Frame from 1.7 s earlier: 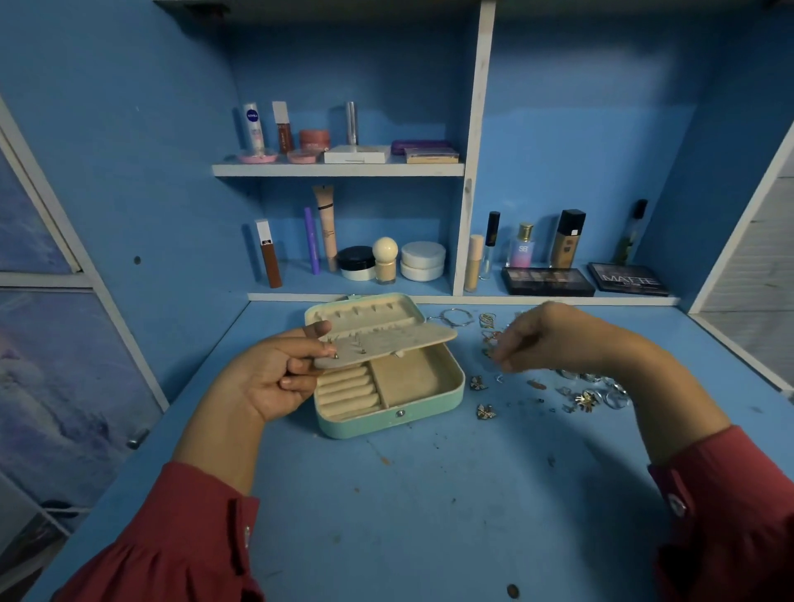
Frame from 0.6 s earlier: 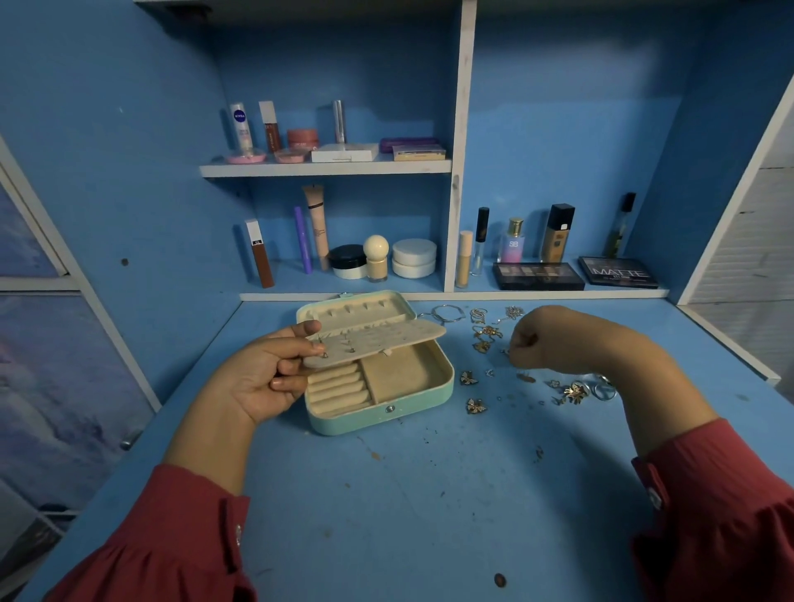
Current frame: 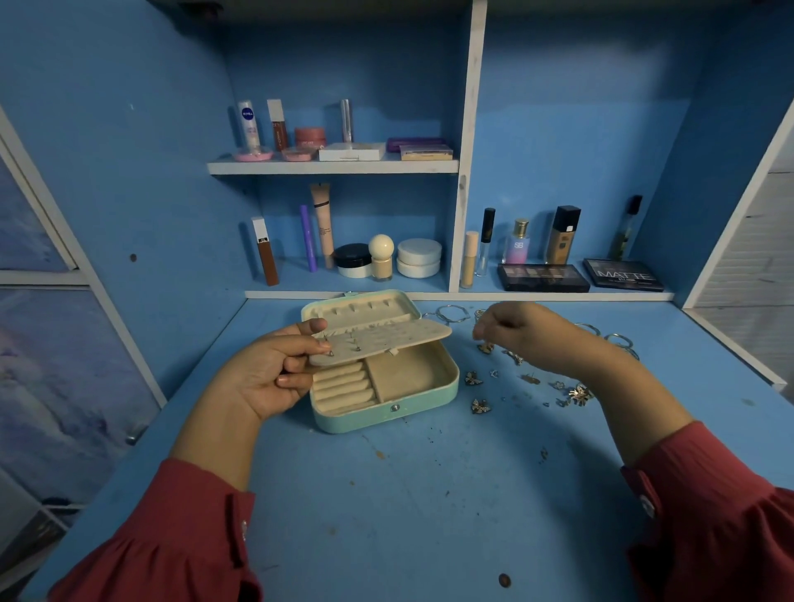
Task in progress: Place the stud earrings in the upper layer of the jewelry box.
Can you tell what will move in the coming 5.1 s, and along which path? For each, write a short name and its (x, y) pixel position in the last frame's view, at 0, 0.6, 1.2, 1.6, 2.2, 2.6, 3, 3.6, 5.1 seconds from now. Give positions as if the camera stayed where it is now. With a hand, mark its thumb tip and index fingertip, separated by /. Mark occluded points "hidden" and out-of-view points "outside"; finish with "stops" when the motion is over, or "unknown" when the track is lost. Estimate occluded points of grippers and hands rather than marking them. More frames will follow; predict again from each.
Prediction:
mint jewelry box with hinged cream earring panel: (381, 354) (377, 354) (377, 358) (376, 359) (375, 358) (375, 357) (377, 359) (377, 357) (374, 337)
left hand: (326, 351)/(326, 329) (326, 352)/(327, 328) (327, 352)/(329, 329) (329, 353)/(329, 329) (328, 354)/(329, 331) (326, 356)/(327, 332) (327, 355)/(327, 332) (329, 352)/(335, 334) (303, 300)/(333, 313)
right hand: (479, 325)/(477, 342) (388, 304)/(386, 310) (349, 322)/(347, 326) (349, 326)/(348, 331) (353, 324)/(349, 330) (352, 332)/(349, 335) (348, 334)/(349, 328) (385, 331)/(378, 332) (537, 384)/(544, 390)

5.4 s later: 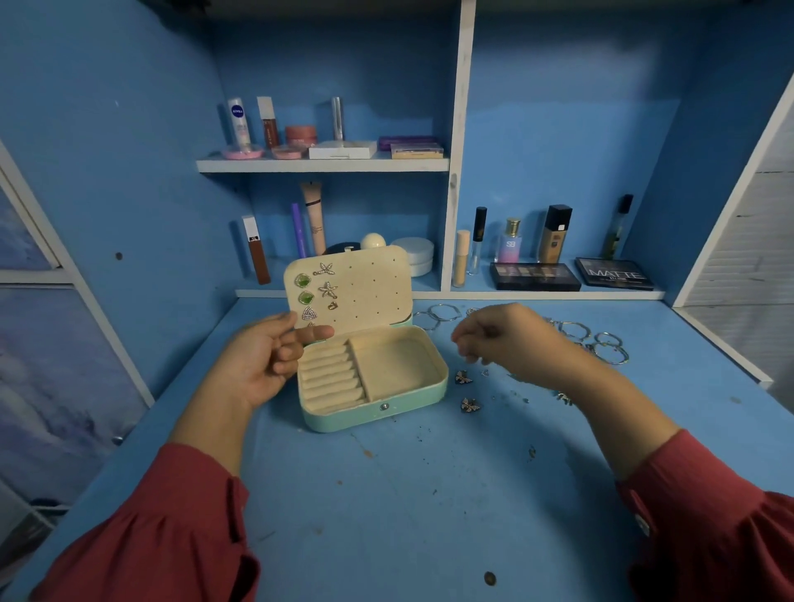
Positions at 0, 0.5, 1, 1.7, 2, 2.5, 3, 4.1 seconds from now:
mint jewelry box with hinged cream earring panel: (365, 336) (352, 341) (344, 344) (345, 345) (343, 346) (344, 345) (343, 345) (369, 347)
small gold stud earring: (454, 340) (351, 317) (333, 324) (337, 322) (333, 322) (339, 320) (339, 320) hidden
right hand: (465, 342)/(455, 345) (356, 319)/(355, 309) (337, 325)/(333, 322) (346, 321)/(339, 321) (341, 318)/(342, 317) (346, 313)/(350, 316) (344, 313)/(344, 313) (482, 357)/(480, 353)

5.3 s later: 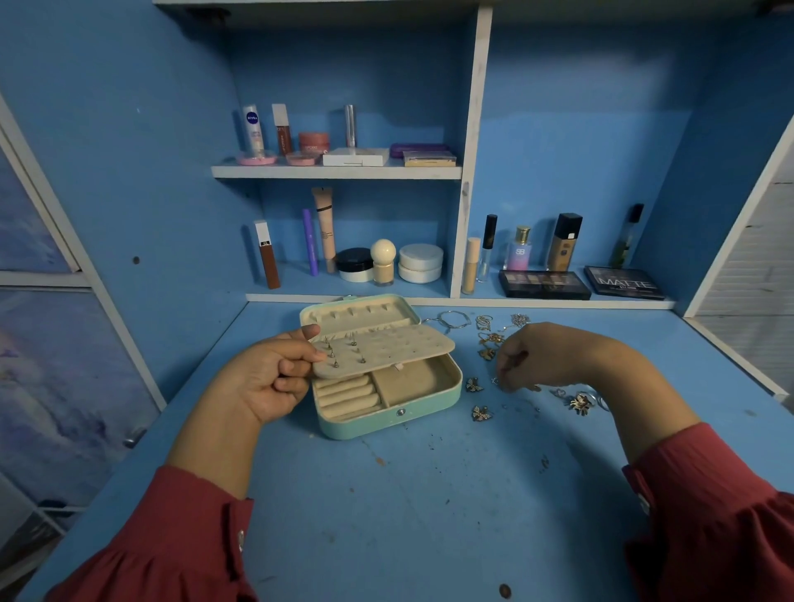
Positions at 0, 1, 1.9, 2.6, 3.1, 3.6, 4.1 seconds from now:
right hand: (500, 384)/(497, 384) (501, 377)/(508, 381) (367, 327)/(361, 313) (353, 330)/(343, 318) (356, 327)/(348, 329) stops

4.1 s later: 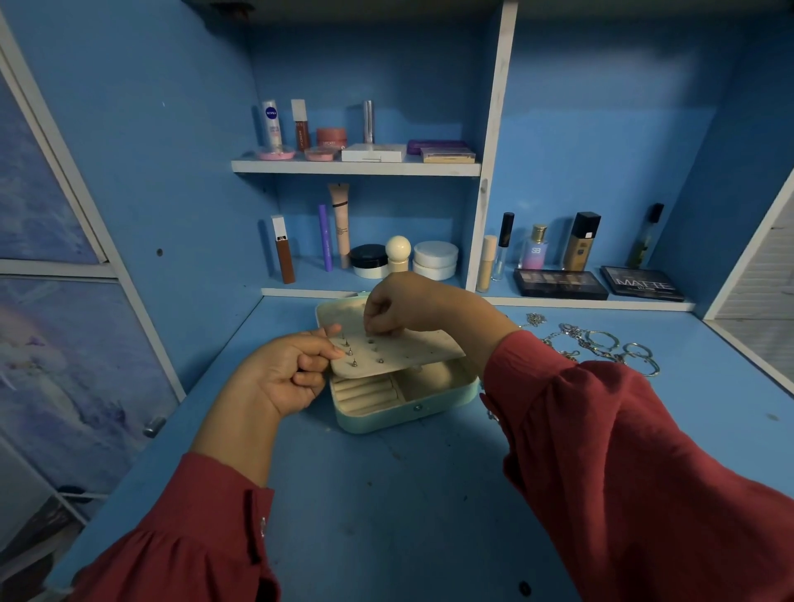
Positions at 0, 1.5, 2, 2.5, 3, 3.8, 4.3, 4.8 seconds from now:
mint jewelry box with hinged cream earring panel: (397, 360) (396, 360) (397, 361) (394, 359) (397, 354) (391, 337) stops
small silver stud earring: hidden hidden hidden hidden hidden (492, 352) (411, 296) (386, 282)
left hand: (337, 358)/(343, 330) (338, 359)/(350, 331) (340, 361)/(351, 331) (340, 354)/(350, 332) (324, 340)/(351, 332) (325, 323)/(348, 331) stops
right hand: (368, 326)/(366, 325) (372, 326)/(366, 331) (367, 329)/(365, 333) (368, 329)/(377, 332) (486, 330)/(467, 331) (500, 352)/(492, 353) (413, 302)/(413, 294) (393, 280)/(416, 267)

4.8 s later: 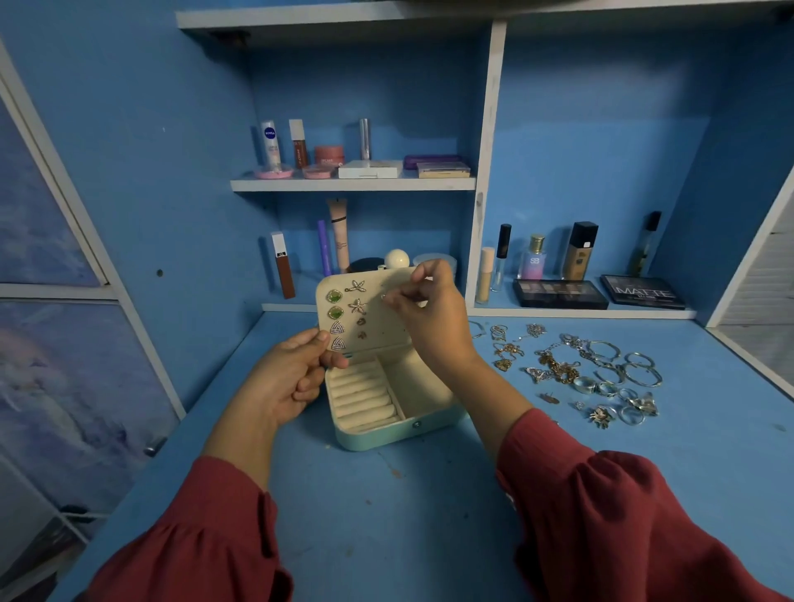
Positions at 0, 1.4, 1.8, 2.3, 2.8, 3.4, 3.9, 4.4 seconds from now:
mint jewelry box with hinged cream earring panel: (388, 353) (389, 356) (398, 364) (408, 368) (406, 373) (409, 372) (406, 371) (397, 371)
small silver stud earring: (383, 297) (380, 296) (385, 313) hidden hidden hidden hidden hidden
left hand: (329, 335)/(343, 338) (333, 335)/(343, 332) (354, 306)/(345, 275) (385, 333)/(386, 321) (393, 390)/(395, 359) (406, 390)/(397, 372) (403, 389)/(394, 368) (403, 390)/(394, 367)
right hand: (390, 294)/(412, 282) (382, 288)/(403, 272) (393, 305)/(413, 293) (408, 342)/(424, 330) (474, 373)/(459, 346) (522, 423)/(519, 411) (455, 350)/(454, 354) (410, 369)/(405, 367)

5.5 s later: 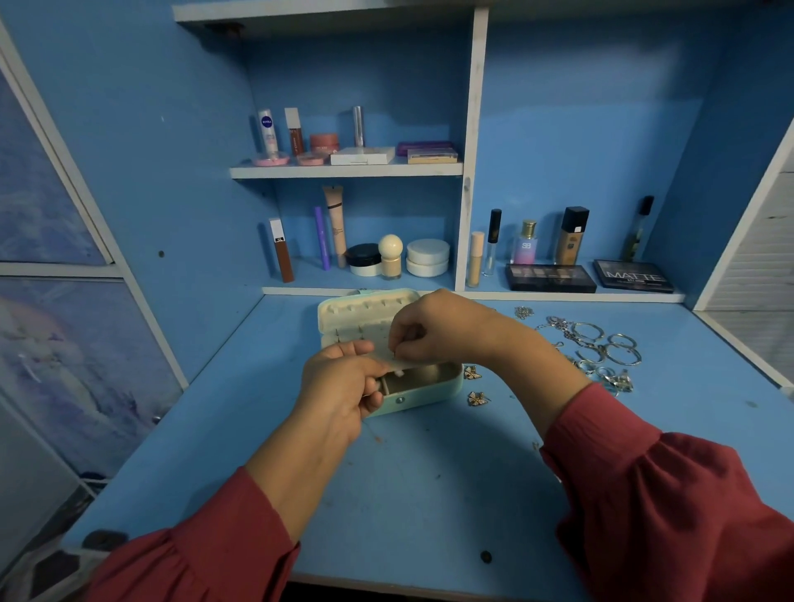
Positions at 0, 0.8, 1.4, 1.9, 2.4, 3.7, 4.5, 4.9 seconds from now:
small silver stud earring: hidden hidden hidden hidden hidden (526, 374) (520, 329) (438, 308)
left hand: (386, 371)/(376, 347) (386, 371)/(376, 349) (387, 372)/(377, 348) (385, 371)/(378, 348) (381, 331)/(365, 320) (319, 277)/(330, 274) (314, 282)/(323, 278) (315, 282)/(326, 278)
right hand: (400, 345)/(391, 346) (395, 350)/(389, 354) (394, 351)/(391, 355) (390, 351)/(385, 356) (476, 322)/(471, 320) (528, 378)/(527, 369) (526, 323)/(520, 328) (445, 313)/(441, 310)

